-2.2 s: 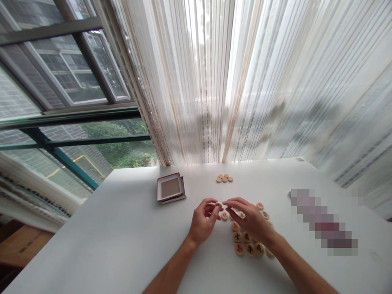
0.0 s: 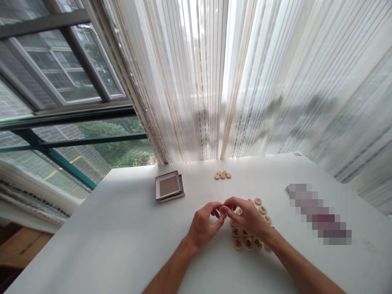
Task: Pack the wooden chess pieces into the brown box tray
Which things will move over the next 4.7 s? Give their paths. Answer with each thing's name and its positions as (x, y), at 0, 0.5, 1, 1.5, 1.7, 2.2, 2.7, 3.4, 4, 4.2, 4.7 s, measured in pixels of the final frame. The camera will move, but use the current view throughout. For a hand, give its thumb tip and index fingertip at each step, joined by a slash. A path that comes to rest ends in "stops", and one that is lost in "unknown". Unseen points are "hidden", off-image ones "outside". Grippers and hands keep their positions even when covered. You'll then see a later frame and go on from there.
round wooden chess piece with red character: (222, 211) (222, 215) (224, 219) (224, 220) stops
left hand: (225, 214)/(226, 207) (224, 218)/(226, 212) (227, 223)/(228, 220) (226, 223)/(225, 221) (226, 223)/(225, 221) (225, 223)/(228, 223) (224, 225)/(226, 224) (224, 226)/(224, 221) (225, 226)/(224, 221) (225, 227)/(223, 221) (217, 208)/(217, 209)
right hand: (225, 208)/(224, 209) (244, 188)/(242, 189) (259, 176)/(257, 178) (260, 175)/(257, 177) (260, 174)/(257, 177) (260, 175)/(256, 177) (260, 175)/(257, 178) (259, 175)/(256, 178) (259, 175)/(256, 178) (259, 175)/(256, 179) (240, 180)/(239, 178)

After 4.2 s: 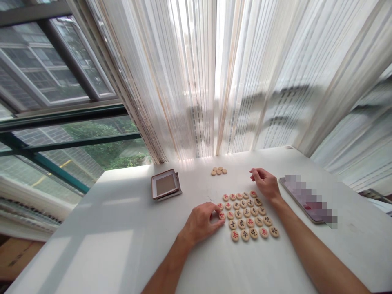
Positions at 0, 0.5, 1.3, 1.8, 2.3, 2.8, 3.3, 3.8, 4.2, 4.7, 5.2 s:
round wooden chess piece with red character: (225, 171) (225, 171) (224, 174) (217, 197) stops
left hand: (223, 221)/(221, 215) (214, 203)/(214, 205) (212, 202)/(214, 200) (218, 205)/(217, 196) stops
right hand: (253, 170)/(250, 173) (235, 175)/(234, 174) (222, 176)/(223, 176) (219, 200)/(218, 198) (222, 204)/(218, 200) (224, 202)/(217, 200) (223, 203)/(217, 198) (222, 203)/(217, 198) stops

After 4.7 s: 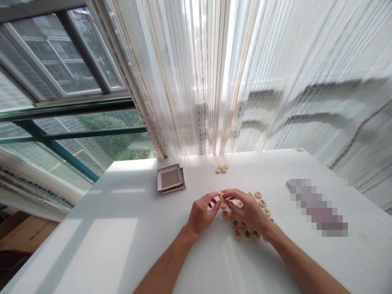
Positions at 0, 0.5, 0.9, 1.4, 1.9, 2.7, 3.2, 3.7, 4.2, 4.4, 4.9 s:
round wooden chess piece with red character: (221, 196) (222, 195) (222, 196) (222, 197) (222, 197) (224, 199) (224, 200) (223, 198) (229, 195) stops
left hand: (221, 202)/(222, 194) (220, 202)/(223, 194) (221, 202)/(222, 195) (221, 201)/(222, 197) (223, 204)/(222, 195) (224, 205)/(224, 197) (224, 207)/(225, 196) (223, 205)/(223, 195) (223, 206)/(224, 198) (225, 211)/(226, 204) (225, 211)/(226, 205)
right hand: (226, 201)/(223, 198) (227, 201)/(222, 198) (226, 201)/(223, 199) (228, 201)/(223, 197) (227, 200)/(223, 196) (228, 197)/(226, 199) (228, 198)/(227, 200) (227, 202)/(224, 200) (230, 196)/(228, 192) stops

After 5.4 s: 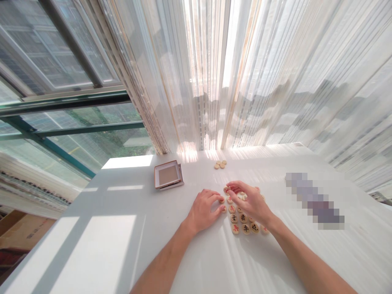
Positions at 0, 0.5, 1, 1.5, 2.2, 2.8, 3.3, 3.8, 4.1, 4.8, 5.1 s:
round wooden chess piece with red character: (227, 190) (224, 193) (222, 196) stops
left hand: (224, 207)/(225, 202) (222, 200)/(221, 189) (223, 201)/(224, 194) (223, 202)/(224, 194) (223, 203)/(224, 194) (222, 201)/(222, 192) stops
right hand: (230, 192)/(227, 187) (228, 194)/(226, 192) (226, 197)/(225, 196) (227, 195)/(223, 195) (226, 196)/(225, 197) (227, 198)/(223, 195) (225, 202)/(221, 198) (225, 200)/(222, 195) (226, 199)/(222, 194) (227, 198)/(220, 192) (226, 199)/(221, 195)

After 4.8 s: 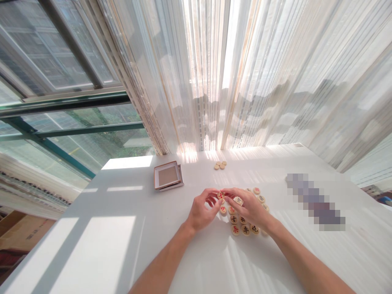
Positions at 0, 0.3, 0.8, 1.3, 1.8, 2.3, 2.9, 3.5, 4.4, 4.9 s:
round wooden chess piece with red character: (220, 195) (221, 196) (220, 199) (222, 207) (224, 219) stops
left hand: (222, 201)/(220, 193) (221, 200)/(220, 194) (221, 199)/(219, 197) (225, 210)/(223, 208) (226, 224)/(227, 222) (225, 223)/(226, 220) (224, 222)/(227, 220) (227, 222)/(229, 219) (226, 227)/(226, 221) (227, 226)/(226, 217)
right hand: (226, 198)/(220, 192) (226, 199)/(221, 195) (241, 183)/(237, 181) (257, 169)/(256, 170) stops

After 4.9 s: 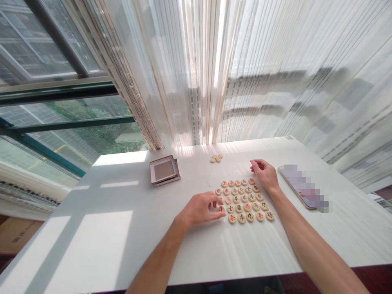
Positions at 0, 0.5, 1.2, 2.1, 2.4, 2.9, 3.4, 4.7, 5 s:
round wooden chess piece: (213, 160) (213, 160) (213, 160) (213, 160) (212, 161) (215, 160) (229, 158) (225, 160) (226, 159)
left hand: (224, 215)/(223, 207) (215, 192)/(216, 194) (209, 184)/(212, 186) (213, 164)/(212, 158) (212, 163)/(212, 159) (217, 164)/(218, 159) (229, 159)/(229, 157) (227, 157)/(224, 159) (225, 154)/(224, 158)
right hand: (251, 161)/(250, 162) (250, 161)/(249, 163) (249, 162)/(247, 166) (248, 163)/(246, 166) (248, 164)/(247, 167) (248, 157)/(245, 161) (232, 153)/(229, 156) (228, 159)/(226, 160) (226, 162)/(225, 158)

